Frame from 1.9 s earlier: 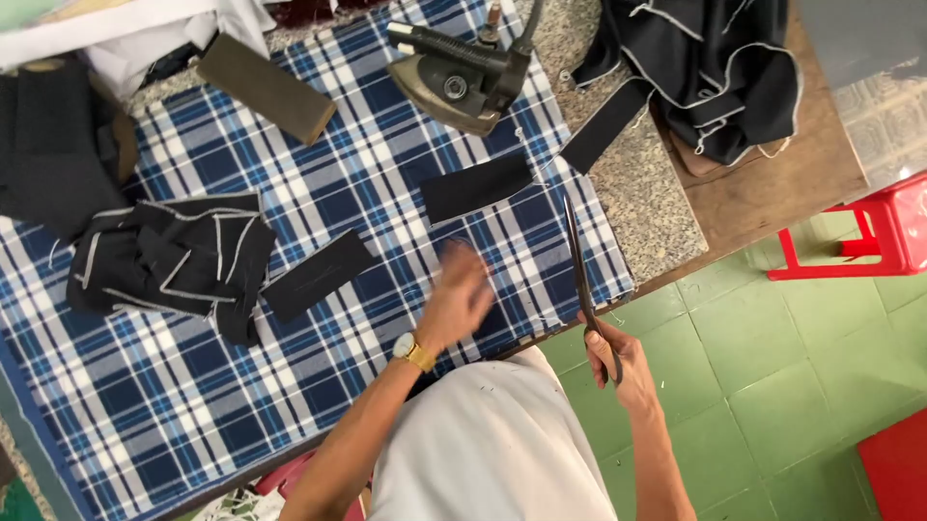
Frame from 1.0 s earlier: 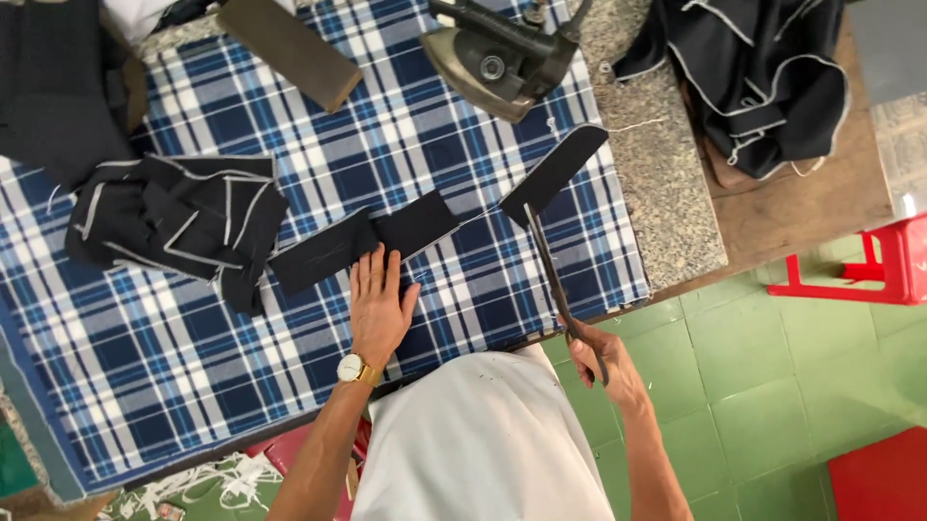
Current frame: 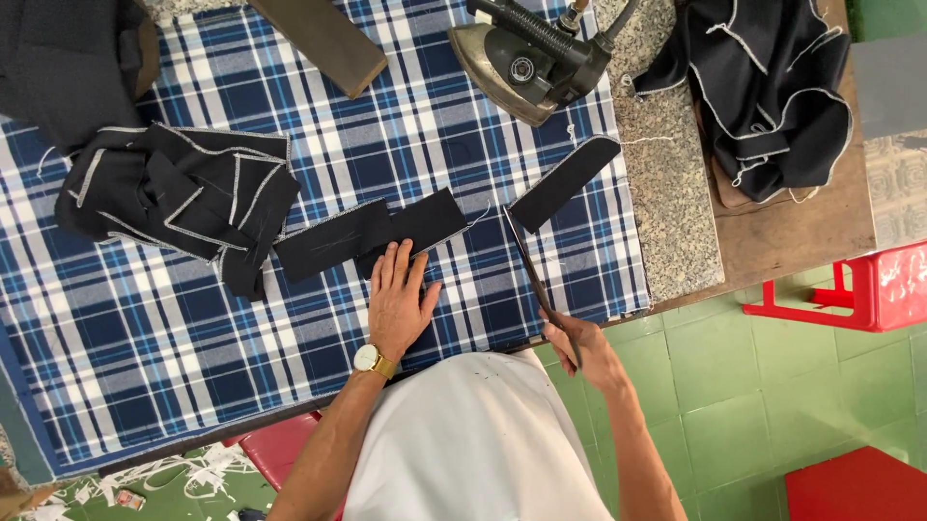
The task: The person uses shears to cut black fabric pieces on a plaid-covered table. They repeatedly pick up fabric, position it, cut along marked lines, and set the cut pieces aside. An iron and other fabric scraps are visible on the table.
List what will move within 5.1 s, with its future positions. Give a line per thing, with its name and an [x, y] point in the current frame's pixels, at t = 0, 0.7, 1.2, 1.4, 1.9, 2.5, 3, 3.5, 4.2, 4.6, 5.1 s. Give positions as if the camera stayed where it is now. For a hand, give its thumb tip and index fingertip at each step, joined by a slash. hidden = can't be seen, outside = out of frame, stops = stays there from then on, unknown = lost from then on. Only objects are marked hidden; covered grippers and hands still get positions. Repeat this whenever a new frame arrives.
large tailor's shears: [540, 292] [519, 301] [575, 312] [611, 307] [637, 299] [572, 292] [543, 275] [553, 277] [562, 288] [547, 277] [540, 272]
rectangular black fabric strip with stitched edge: [414, 230] [416, 229] [388, 207] stops
black fabric strip with rounded end: [563, 184] [563, 184] [563, 184] [563, 184] [573, 185] [454, 247] [454, 243] [455, 242] [465, 236] stops
left hand: [441, 282]/[425, 255] [442, 282]/[426, 255] [455, 251]/[430, 221] [529, 266]/[519, 239] [559, 249]/[552, 215] [454, 313]/[437, 288] [459, 306]/[446, 281] [459, 298]/[445, 280] [474, 289]/[459, 262] stops
right hand: [543, 326]/[537, 323] [519, 340]/[522, 327] [579, 355]/[573, 340] [614, 350]/[603, 337] [638, 342]/[632, 324] [590, 331]/[577, 318] [550, 316]/[549, 301] [568, 308]/[559, 321] [582, 310]/[587, 341] [556, 304]/[546, 307] [545, 305]/[539, 297]

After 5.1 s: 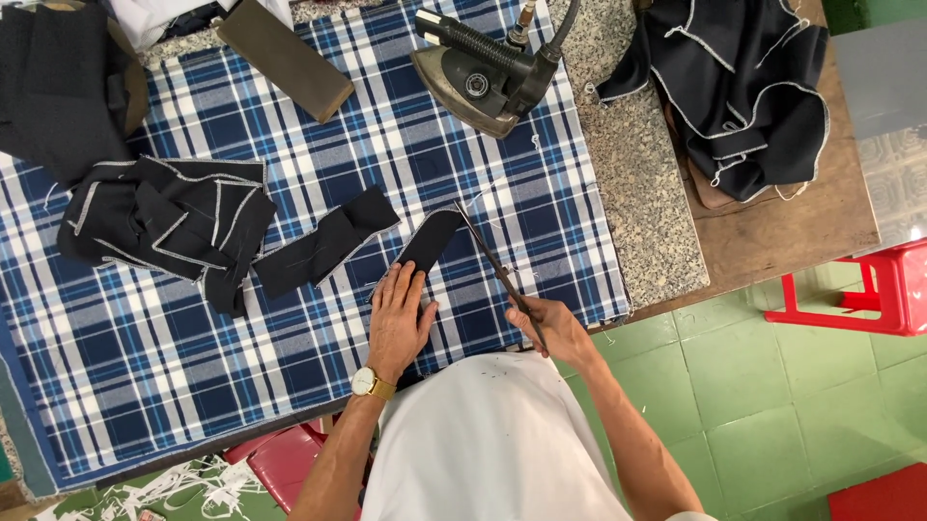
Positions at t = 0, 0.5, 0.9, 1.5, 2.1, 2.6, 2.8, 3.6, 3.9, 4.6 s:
large tailor's shears: [505, 279] [528, 284] [609, 303] [681, 312] [659, 272] [588, 272] [586, 291] [653, 326] [693, 337] [729, 334]
black fabric strip with rounded end: [426, 246] [412, 240] [328, 240] [328, 240] [330, 233] [249, 213] [189, 198] hidden hidden hidden
bunch of small black fabric pieces: [168, 224] [168, 224] [168, 224] [168, 224] [168, 224] [173, 227] [151, 216] [132, 241] stops
left hand: [437, 301]/[423, 275] [425, 294]/[406, 264] [488, 232]/[475, 197] [568, 181]/[558, 147] [411, 252]/[394, 226] [310, 249]/[290, 228] [217, 242]/[200, 219] [581, 287]/[598, 261] [585, 187]/[570, 152] [652, 135]/[648, 103]
right hand: [509, 311]/[508, 305] [531, 326]/[533, 310] [607, 345]/[599, 332] [678, 346]/[667, 329] [664, 307]/[648, 299] [593, 311]/[585, 294] [584, 330]/[581, 311] [648, 364]/[637, 342] [688, 374]/[677, 353] [720, 362]/[703, 347]

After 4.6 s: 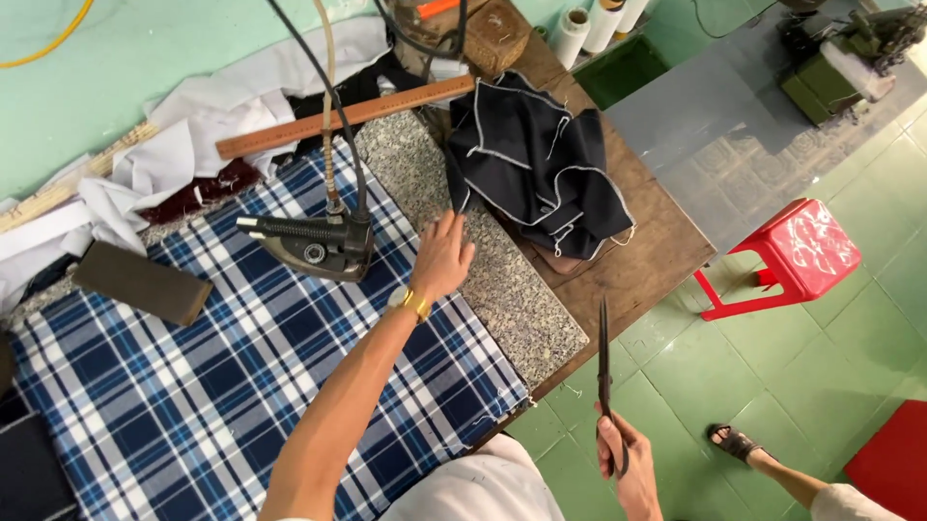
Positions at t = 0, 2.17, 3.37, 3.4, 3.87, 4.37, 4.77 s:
large tailor's shears: [605, 388] [642, 455] [439, 398] [434, 398] [396, 408] [408, 406] [385, 410]
long black fabric panel: [539, 162] [543, 166] [352, 405] [359, 399] [348, 409] [351, 397] [373, 383]
left hand: [473, 242]/[463, 216] [495, 168]/[489, 177] outside outside [217, 485]/[178, 469] [196, 501]/[183, 490] [157, 476]/[157, 473]
right hand: [603, 421]/[594, 406] [627, 498]/[624, 479] [448, 451]/[444, 414] [443, 451]/[439, 414] [410, 459]/[406, 422] [419, 461]/[418, 423] [400, 463]/[396, 425]

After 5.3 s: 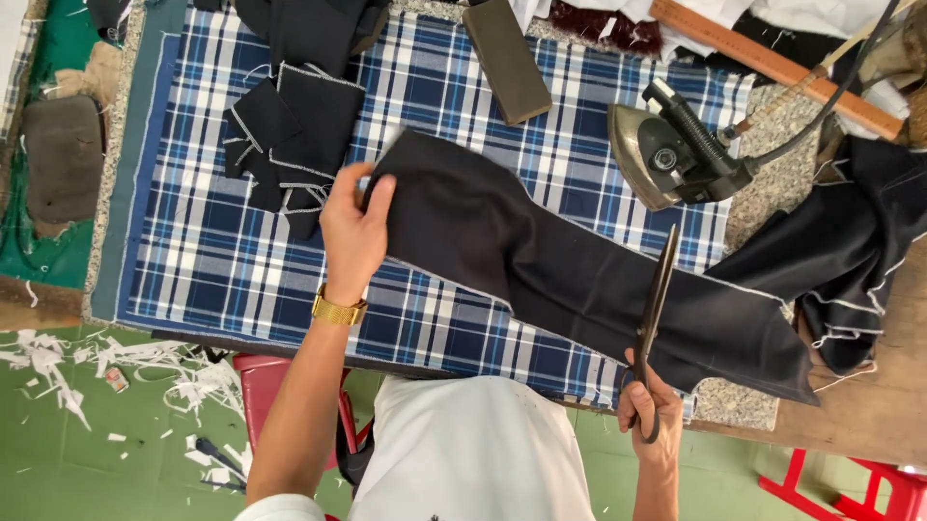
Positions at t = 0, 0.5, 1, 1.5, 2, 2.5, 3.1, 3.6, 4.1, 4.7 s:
large tailor's shears: [647, 333] [604, 312] [485, 296] [415, 310] [422, 305] [424, 302] [429, 329] [409, 363] [396, 363] [512, 345]
long black fabric panel: [579, 278] [552, 277] [565, 283] [542, 291] [544, 288] [548, 286] [530, 284] [520, 278] [528, 282] [573, 291]
left hand: [387, 184]/[377, 175] [339, 271]/[327, 267] [361, 195]/[357, 198] [350, 225]/[352, 227] [356, 226]/[362, 230] [358, 222]/[362, 228] [291, 310]/[292, 301] [327, 335]/[326, 335] [329, 340]/[328, 340] [382, 283]/[356, 282]
right hand: [635, 382]/[631, 349] [596, 363]/[595, 331] [496, 340]/[485, 313] [438, 336]/[425, 350] [440, 337]/[435, 330] [439, 336]/[434, 327] [456, 368]/[458, 351] [426, 393]/[437, 374] [412, 394]/[421, 374] [522, 394]/[520, 363]

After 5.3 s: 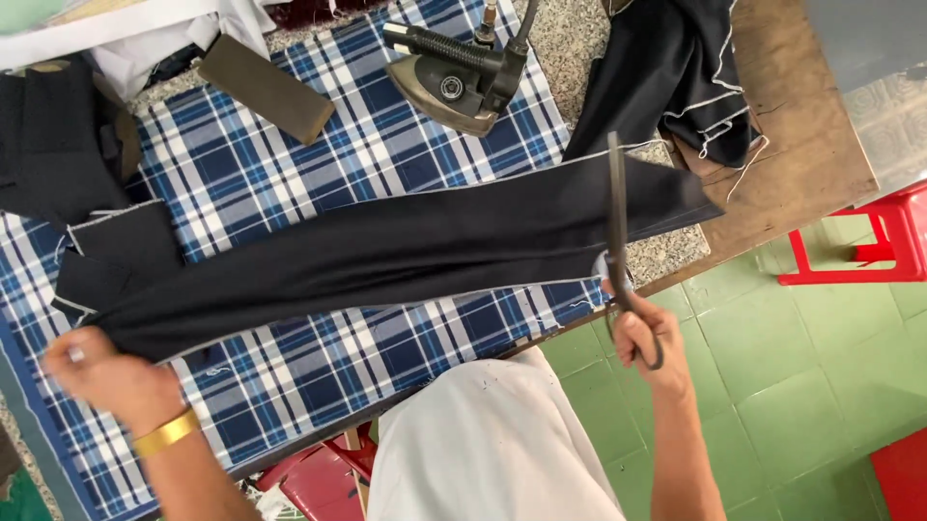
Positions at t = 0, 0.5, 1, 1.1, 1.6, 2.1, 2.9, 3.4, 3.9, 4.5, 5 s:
large tailor's shears: [618, 260] [592, 247] [555, 242] [548, 237] [519, 216] [536, 223] [555, 282] [539, 297] [521, 298] [520, 299] [579, 299]
long black fabric panel: [406, 253] [306, 286] [318, 289] [316, 287] [314, 286] [310, 288] [317, 271] [318, 271] [317, 274] [318, 276] [307, 271]
left hand: [98, 345]/[83, 341] [83, 331]/[51, 329] [437, 309]/[429, 301] [440, 312]/[432, 303] [440, 310]/[434, 301] [420, 300]/[417, 288] [354, 204]/[347, 188] [441, 319]/[442, 317] [439, 340]/[443, 327] [445, 340]/[442, 339] [421, 283]/[419, 282]
right hand: [621, 316]/[601, 284] [607, 293]/[590, 278] [573, 271]/[570, 265] [564, 262]/[569, 256] [536, 246]/[547, 230] [554, 261]/[559, 245] [579, 332]/[570, 303] [580, 328]/[572, 304] [553, 322]/[549, 296] [556, 323]/[552, 298] [616, 336]/[600, 312]

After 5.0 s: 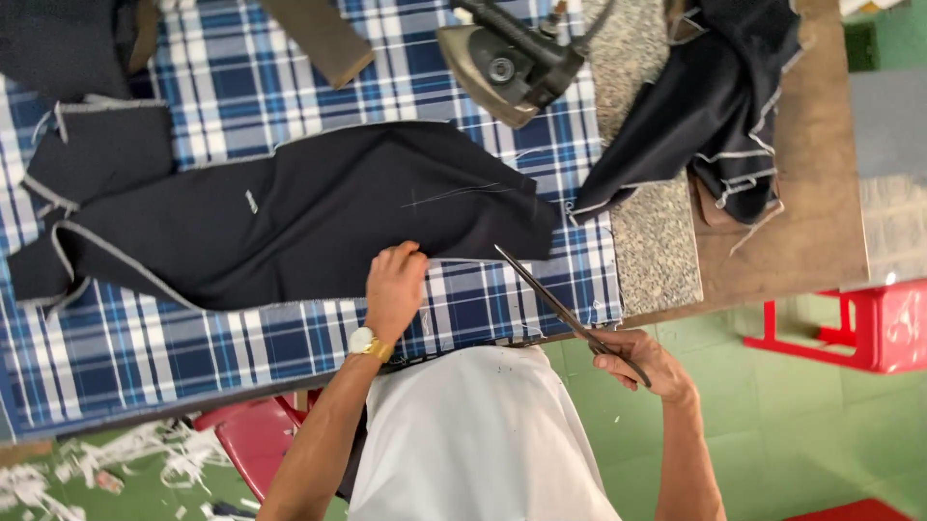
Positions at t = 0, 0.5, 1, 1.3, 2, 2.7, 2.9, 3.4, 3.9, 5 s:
large tailor's shears: [568, 317] [632, 314] [672, 318] [683, 350] [704, 328] [588, 267] [568, 259] [577, 276] [625, 278] [538, 276]
long black fabric panel: [297, 220] [230, 219] [137, 217] stops
long black fabric panel: [702, 101] [702, 101] [702, 101] [702, 101] [709, 96] [580, 170] [569, 174] [581, 172] [623, 159] [519, 203]
right hand: [596, 362]/[584, 334] [646, 355]/[624, 330] [686, 361]/[663, 343] [689, 394]/[667, 373] [708, 382]/[681, 346] [603, 316]/[590, 293] [585, 309]/[567, 286] [588, 326]/[569, 297] [631, 339]/[604, 298] [560, 338]/[535, 302]

